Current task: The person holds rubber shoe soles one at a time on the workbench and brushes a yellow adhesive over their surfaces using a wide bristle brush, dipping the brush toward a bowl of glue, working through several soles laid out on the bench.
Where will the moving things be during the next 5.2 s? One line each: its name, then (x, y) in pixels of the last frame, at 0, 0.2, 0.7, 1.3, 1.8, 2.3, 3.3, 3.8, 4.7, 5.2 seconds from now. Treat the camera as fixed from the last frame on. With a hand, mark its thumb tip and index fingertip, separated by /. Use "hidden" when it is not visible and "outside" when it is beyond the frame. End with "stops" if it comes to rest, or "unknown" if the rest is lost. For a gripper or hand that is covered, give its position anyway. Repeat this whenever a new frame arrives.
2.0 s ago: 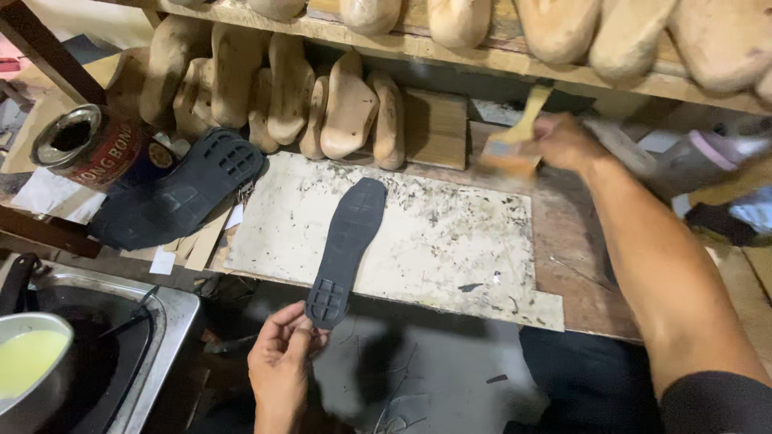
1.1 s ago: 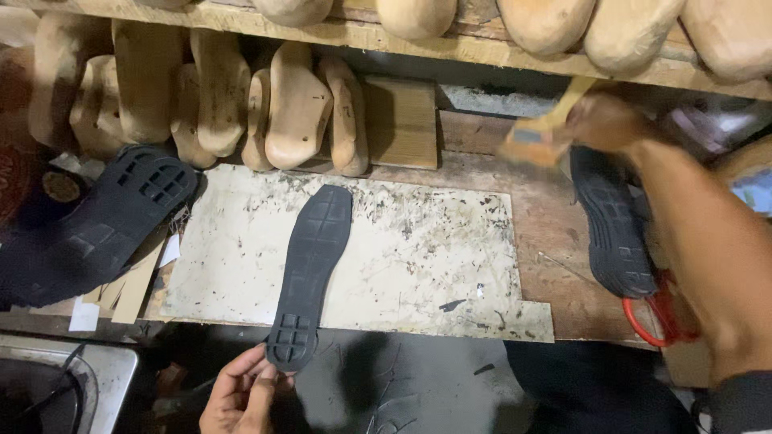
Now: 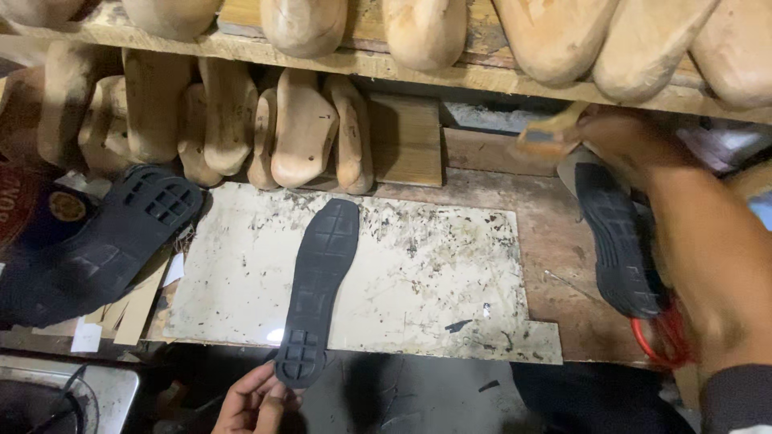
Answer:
wide bristle brush with yellow, green-tipped handle: (557, 130) (556, 135) (556, 124) (473, 123) (399, 101) (463, 102) (361, 398) (237, 380) (430, 207) (398, 205)
black rubber shoe sole: (318, 287) (317, 286) (321, 284) (328, 281) (336, 278) (334, 279) (361, 323) (372, 365) (367, 373) (375, 368)
left hand: (275, 387)/(271, 370) (275, 387)/(270, 370) (283, 382)/(278, 364) (291, 378)/(286, 353) (305, 372)/(299, 347) (300, 378)/(298, 354) (331, 433)/(331, 385) outside/(341, 408) outside/(339, 422) outside/(345, 421)
right hand: (554, 134)/(556, 116) (565, 131)/(571, 114) (568, 128)/(572, 111) (473, 130)/(490, 133) (396, 63)/(421, 22) (440, 81)/(469, 69) (375, 380)/(388, 367) (276, 356)/(236, 347) (436, 227)/(436, 202) (406, 222)/(403, 204)

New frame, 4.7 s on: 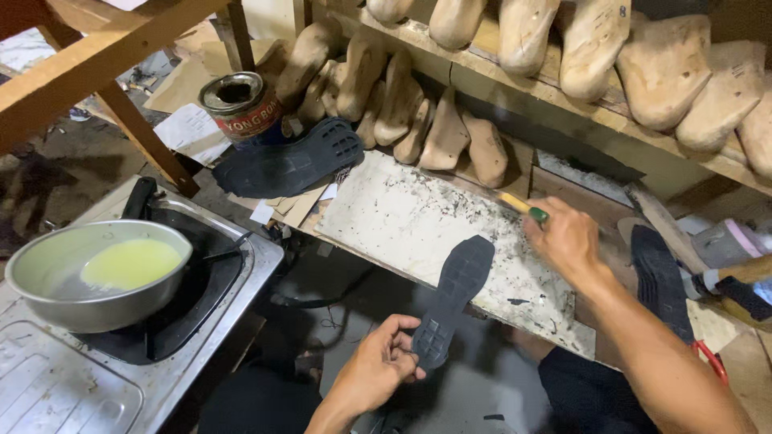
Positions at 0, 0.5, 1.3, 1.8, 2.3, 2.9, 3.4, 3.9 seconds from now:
wide bristle brush with yellow, green-tipped handle: (521, 207) (505, 194) (460, 205) (499, 274) (461, 320) (475, 299) (502, 307) (491, 328)
black rubber shoe sole: (452, 298) (458, 298) (457, 312) (452, 300) (472, 286) (471, 283) (477, 283) (475, 274)
left hand: (413, 361)/(419, 328) (416, 362)/(422, 330) (417, 372)/(424, 339) (415, 337)/(420, 316) (423, 344)/(424, 327) (419, 346)/(416, 332) (428, 345)/(422, 332) (430, 331)/(424, 321)
right hand: (522, 222)/(526, 205) (507, 207)/(508, 195) (457, 231)/(451, 211) (493, 276)/(496, 262) (475, 321)/(480, 316) (487, 304)/(493, 298) (488, 337)/(500, 338) (498, 321)/(503, 322)

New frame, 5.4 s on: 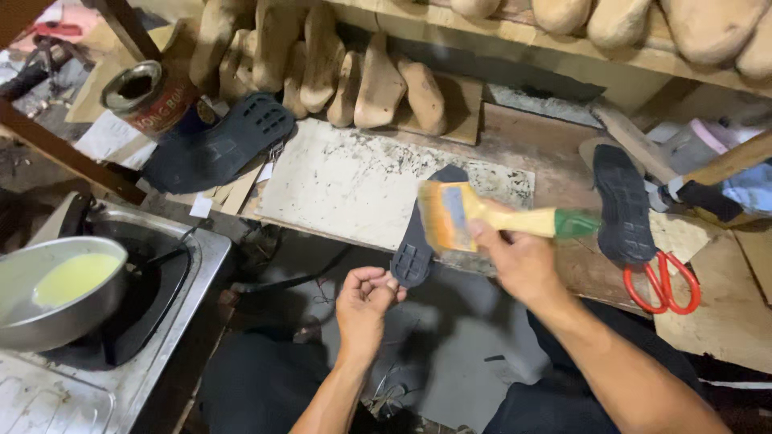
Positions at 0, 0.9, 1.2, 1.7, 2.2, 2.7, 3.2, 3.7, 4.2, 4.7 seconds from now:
wide bristle brush with yellow, green-tipped handle: (485, 218) (587, 195) (652, 223) (561, 196) (493, 207) (501, 196) (510, 181) (424, 205) (464, 165) (434, 262)
black rubber shoe sole: (419, 231) (647, 201) (623, 188) stops
black rubber shoe sole: (223, 145) (223, 145) (223, 145) (223, 145) (223, 145) (227, 130) (391, 195) (407, 245) (406, 229) (424, 219)
left hand: (391, 283)/(383, 274) (453, 337)/(453, 320) (450, 341)/(449, 327) (436, 307)/(435, 293) (310, 182)/(303, 158) (279, 113)/(276, 99) (359, 203)/(351, 187) (387, 274)/(390, 256) (361, 269)/(377, 253) (380, 263)/(392, 248)
right hand: (469, 231)/(472, 210) (571, 240)/(582, 197) (625, 245)/(648, 209) (564, 217)/(572, 195) (484, 221)/(486, 200) (490, 211)/(494, 194) (499, 200)/(510, 199) (427, 212)/(434, 209) (443, 182)/(449, 179) (427, 256)/(428, 245)

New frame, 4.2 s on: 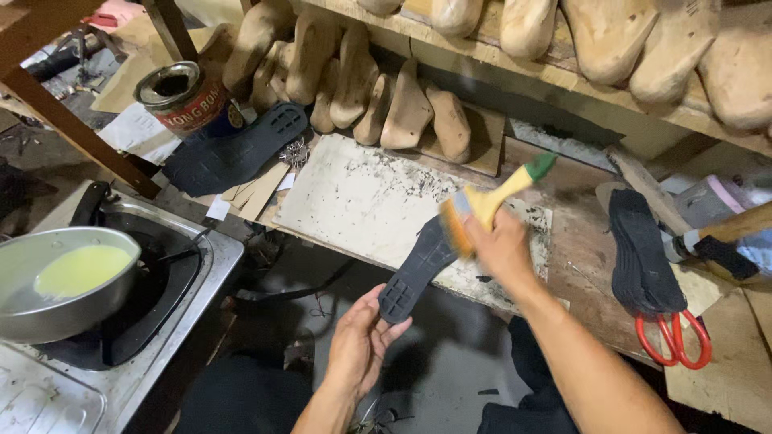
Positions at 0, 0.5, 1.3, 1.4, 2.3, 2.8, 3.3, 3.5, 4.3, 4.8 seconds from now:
wide bristle brush with yellow, green-tipped handle: (485, 207) (446, 303) (474, 279) (451, 300) (444, 302) (459, 233) (498, 222) (489, 214) (536, 199) (588, 201)
black rubber shoe sole: (421, 265) (440, 257) (450, 253) (449, 256) (449, 258) (441, 266) (434, 269) (439, 268) (459, 255) (480, 259)
left hand: (369, 301)/(387, 285) (389, 296)/(402, 281) (397, 303)/(405, 286) (397, 305)/(405, 288) (393, 303)/(406, 290) (394, 302)/(405, 292) (387, 300)/(392, 286) (390, 303)/(394, 291) (410, 315)/(413, 287) (411, 287)/(396, 268)
right hand: (462, 222)/(467, 219) (441, 297)/(441, 285) (445, 311)/(446, 299) (443, 318)/(443, 302) (439, 322)/(440, 305) (482, 240)/(468, 227) (477, 239)/(479, 226) (473, 235)/(479, 236) (516, 208)/(531, 210) (562, 207)/(568, 211)

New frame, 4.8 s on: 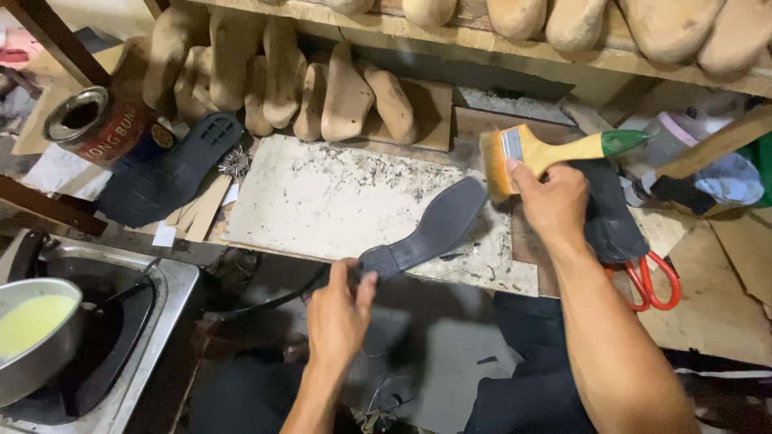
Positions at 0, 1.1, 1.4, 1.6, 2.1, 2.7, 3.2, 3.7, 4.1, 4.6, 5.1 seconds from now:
wide bristle brush with yellow, green-tipped handle: (538, 154) (473, 204) (433, 210) (408, 241) (437, 221) (481, 201) (423, 253) (427, 226) (429, 177) (410, 207) (426, 215)
black rubber shoe sole: (427, 236) (409, 245) (404, 251) (415, 231) (411, 237) (415, 237) (399, 230) (392, 239) (390, 247) (384, 253) (382, 251)
left hand: (372, 275)/(355, 259) (379, 289)/(360, 263) (371, 286)/(371, 271) (370, 288)/(370, 271) (369, 286)/(367, 269) (385, 296)/(382, 271) (362, 294)/(369, 276) (359, 299)/(363, 280) (352, 307)/(356, 289) (347, 311)/(350, 291) (340, 305)/(345, 287)
right hand: (513, 165)/(522, 168) (449, 223)/(451, 213) (418, 239)/(423, 227) (410, 255)/(421, 248) (429, 240)/(430, 220) (459, 215)/(464, 202) (416, 272)/(412, 250) (414, 252)/(421, 244) (420, 196)/(427, 191) (407, 230)/(427, 229) (419, 233)/(436, 227)

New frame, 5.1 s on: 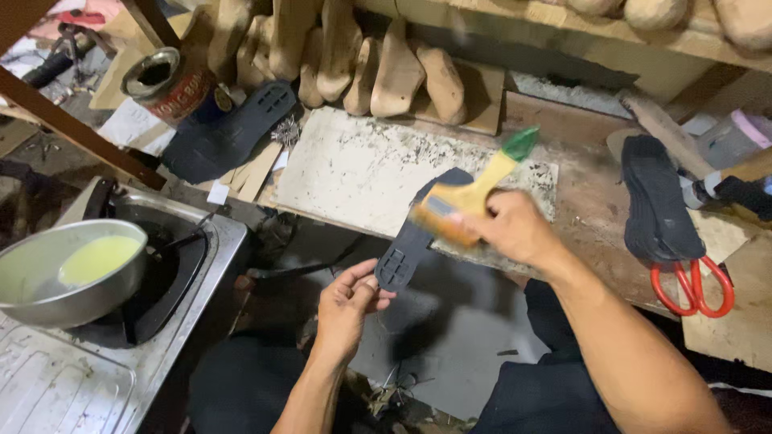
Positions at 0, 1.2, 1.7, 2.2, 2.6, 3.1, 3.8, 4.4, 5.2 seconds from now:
wide bristle brush with yellow, green-tipped handle: (468, 200) (501, 211) (500, 183) (509, 210) (509, 210) (509, 210) (505, 184) (500, 173) (497, 187)
black rubber shoe sole: (417, 234) (418, 241) (380, 263) (348, 262) (364, 267) (651, 208) (646, 197) stops
left hand: (373, 281)/(378, 265) (399, 296)/(400, 275) (364, 325)/(366, 289) (366, 326)/(342, 262) (376, 346)/(355, 277) (418, 356)/(420, 291) (396, 279)/(399, 251) (267, 119)/(260, 95) (269, 128)/(257, 99)
right hand: (459, 218)/(477, 214) (503, 212)/(508, 204) (497, 190)/(512, 177) (429, 257)/(435, 236) (428, 295)/(425, 263) (661, 229)/(676, 224) (492, 193)/(519, 175) (476, 190)/(496, 177) (474, 205)/(486, 197)

